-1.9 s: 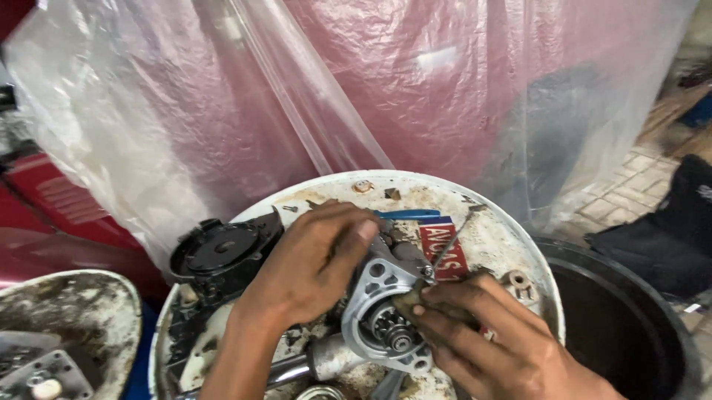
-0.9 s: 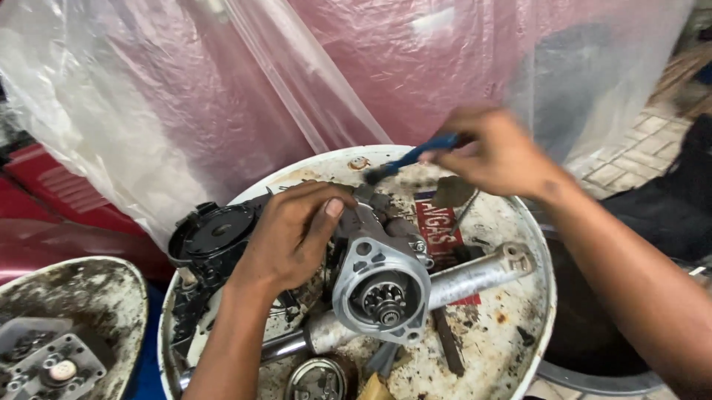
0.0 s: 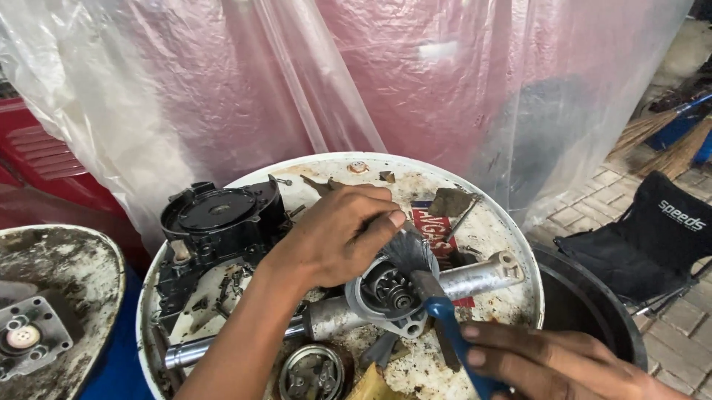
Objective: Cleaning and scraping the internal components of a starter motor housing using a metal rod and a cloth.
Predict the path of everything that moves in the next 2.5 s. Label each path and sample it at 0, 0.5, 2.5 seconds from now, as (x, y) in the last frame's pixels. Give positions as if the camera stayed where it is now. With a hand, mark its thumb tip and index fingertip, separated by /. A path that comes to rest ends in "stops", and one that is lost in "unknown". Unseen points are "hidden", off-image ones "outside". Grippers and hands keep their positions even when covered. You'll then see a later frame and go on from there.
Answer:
blue-handled brush: (442, 311) (442, 298) (406, 354)
silver starter motor: (392, 276) (397, 271) (399, 263)
left hand: (403, 220)/(377, 251) (409, 213)/(393, 247) (401, 209)/(376, 243)
right hand: outside/(468, 349) (506, 381)/(462, 326) (387, 366)/(371, 368)

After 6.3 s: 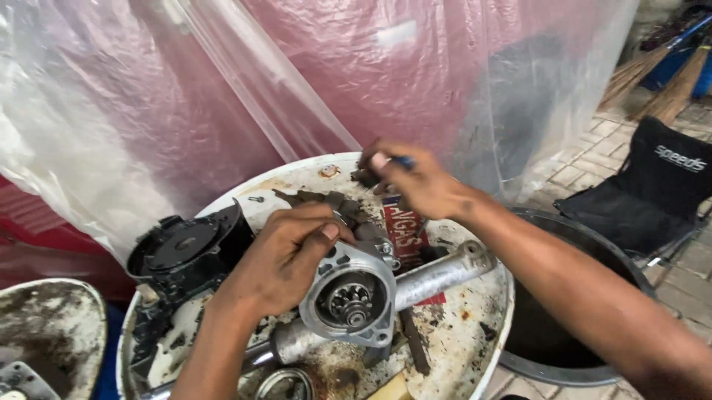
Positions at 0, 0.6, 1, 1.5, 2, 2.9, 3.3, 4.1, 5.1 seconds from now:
dark folded abrasive cloth: hidden (403, 175) (318, 293) (305, 295) (286, 294) (266, 298) (268, 298) (258, 299) (254, 285)
blue-handled brush: (392, 164) (355, 213) stops
silver starter motor: (352, 283) (349, 285) (338, 287) (331, 295) (326, 297) (316, 315) (332, 296) (311, 313) (303, 315)
left hand: (337, 227)/(354, 248) (333, 232)/(352, 248) (337, 230)/(327, 262) (331, 230)/(317, 268) (334, 236)/(312, 266) (321, 233)/(311, 263) (329, 232)/(317, 264) (303, 237)/(312, 263) (316, 228)/(301, 256)
right hand: (376, 163)/(366, 167) (401, 200)/(407, 190) (358, 320)/(360, 287) (374, 302)/(354, 273) (377, 310)/(358, 282) (335, 286)/(343, 311) (359, 309)/(344, 293) (334, 286)/(332, 302) (327, 306)/(344, 305)

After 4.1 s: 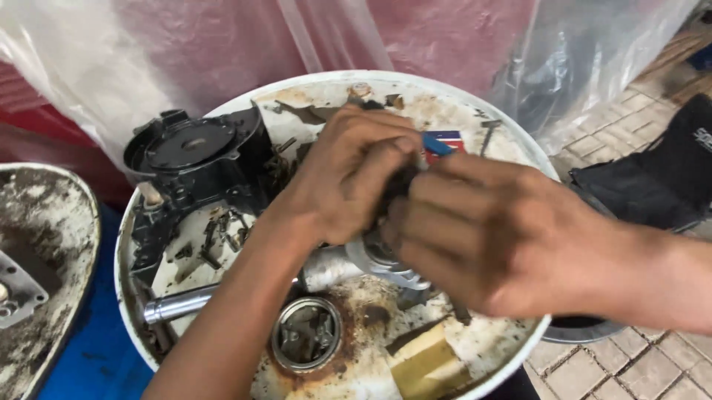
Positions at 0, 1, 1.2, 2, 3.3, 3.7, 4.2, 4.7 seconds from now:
dark folded abrasive cloth: (392, 211) (397, 193) (403, 216) (429, 330) (343, 282) (353, 279) (346, 238) (422, 180)
silver starter motor: (380, 244) (367, 246) (374, 239) (403, 214) (413, 204) (410, 204) (410, 207) (432, 218)
left hand: (395, 141)/(380, 183) (404, 134)/(369, 171) (386, 132)/(363, 174) (392, 125)/(361, 173) (323, 294)/(316, 282) (350, 277)/(335, 287) (359, 247)/(343, 264) (421, 197)/(408, 219)
right hand: (405, 216)/(403, 236) (396, 239)/(417, 241) (400, 234)/(424, 236) (469, 394)/(441, 359) (377, 111)/(353, 108) (371, 108)/(354, 113) (367, 119)/(356, 127) (372, 117)/(371, 137)

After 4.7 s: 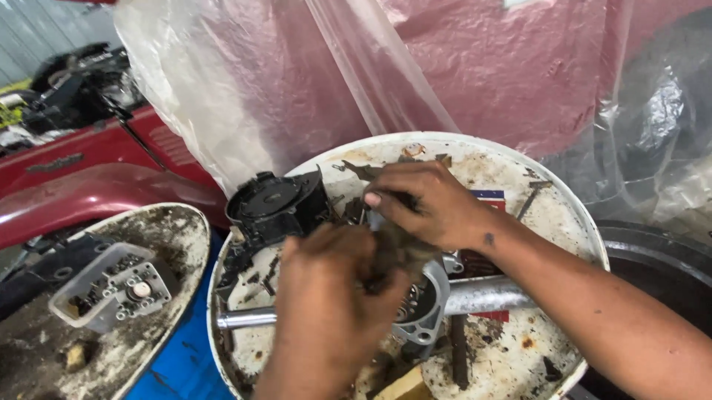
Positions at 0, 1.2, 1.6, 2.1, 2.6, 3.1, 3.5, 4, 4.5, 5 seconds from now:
dark folded abrasive cloth: (398, 253) (387, 263) (409, 259) (474, 318) (462, 322) (357, 324) (384, 346) (404, 307) (404, 319) (392, 319)
silver starter motor: (421, 283) (411, 263) (412, 262) (404, 264) stops
left hand: (399, 266)/(381, 284) (406, 275)/(386, 291) (406, 289)/(403, 303) (468, 319)/(463, 302) (474, 315)/(464, 344) (366, 326)/(352, 333) (378, 347)/(359, 351) (406, 320)/(405, 311) (411, 325)/(415, 330) (405, 309)/(401, 318)
right hand: (371, 200)/(378, 211) (378, 180)/(386, 195) (378, 183)/(383, 196) (376, 188)/(375, 196) (379, 191)/(382, 201) (382, 186)/(387, 199) (379, 189)/(382, 200) (382, 186)/(381, 194) stops

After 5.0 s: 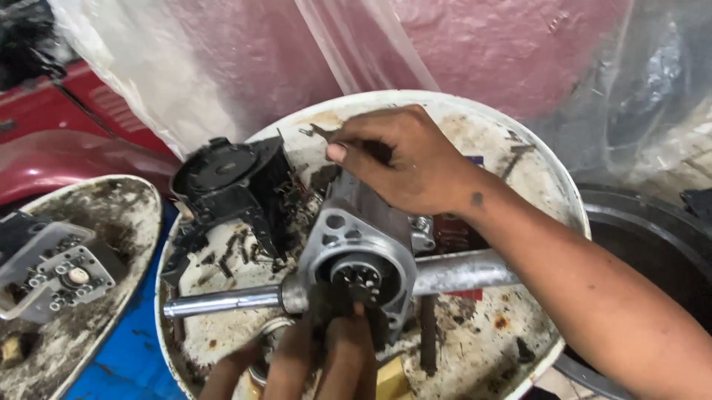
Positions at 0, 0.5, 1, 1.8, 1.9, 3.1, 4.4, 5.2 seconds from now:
dark folded abrasive cloth: (343, 311) (376, 306) (345, 323) (365, 325) (366, 326) (359, 323) (340, 328) (402, 327)
left hand: (360, 298)/(354, 310) (367, 302)/(368, 290) (255, 315)/(235, 333) (377, 316)/(352, 299) (395, 335)/(345, 292) (338, 305)/(315, 332) (334, 331)/(322, 335) (378, 327)/(378, 329)
right hand: (334, 152)/(333, 158) (333, 153)/(343, 168) (334, 146)/(341, 162) (338, 143)/(350, 163) (339, 142)/(348, 161) (336, 144)/(354, 167) (335, 147)/(345, 165) (335, 151)/(351, 173)

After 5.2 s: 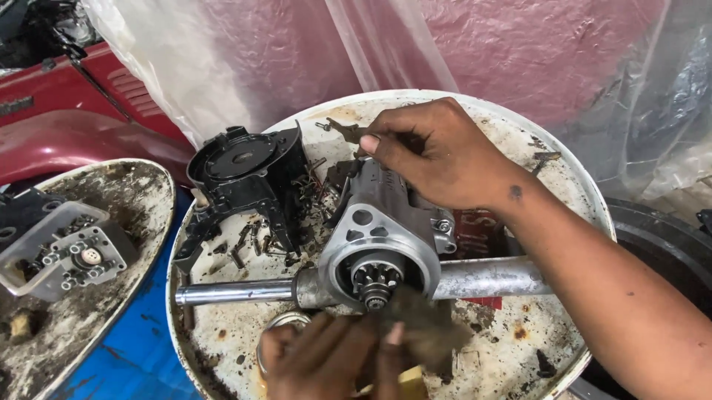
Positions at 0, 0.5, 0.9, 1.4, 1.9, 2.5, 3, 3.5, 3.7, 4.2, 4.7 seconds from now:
dark folded abrasive cloth: (425, 331) (411, 336) (417, 354) (398, 349) (360, 302) (378, 352) (385, 316) (371, 278) (382, 277) (340, 304) (383, 117)
left hand: (401, 330)/(399, 331) (385, 332)/(380, 355) (382, 348)/(377, 355) (360, 338)/(350, 368) (364, 328)/(322, 291) (361, 368)/(345, 342) (389, 324)/(367, 306) (390, 311)/(369, 272) (396, 305)/(383, 282) (338, 331)/(340, 327) (339, 128)/(354, 105)
right hand: (365, 145)/(379, 169) (367, 141)/(374, 159) (366, 143)/(378, 163) (365, 143)/(376, 165) (367, 143)/(384, 166) (371, 143)/(379, 161) (372, 144)/(376, 161) (370, 142)/(369, 153) (370, 144)/(371, 156) (368, 149)/(370, 162) (391, 129)/(368, 131)

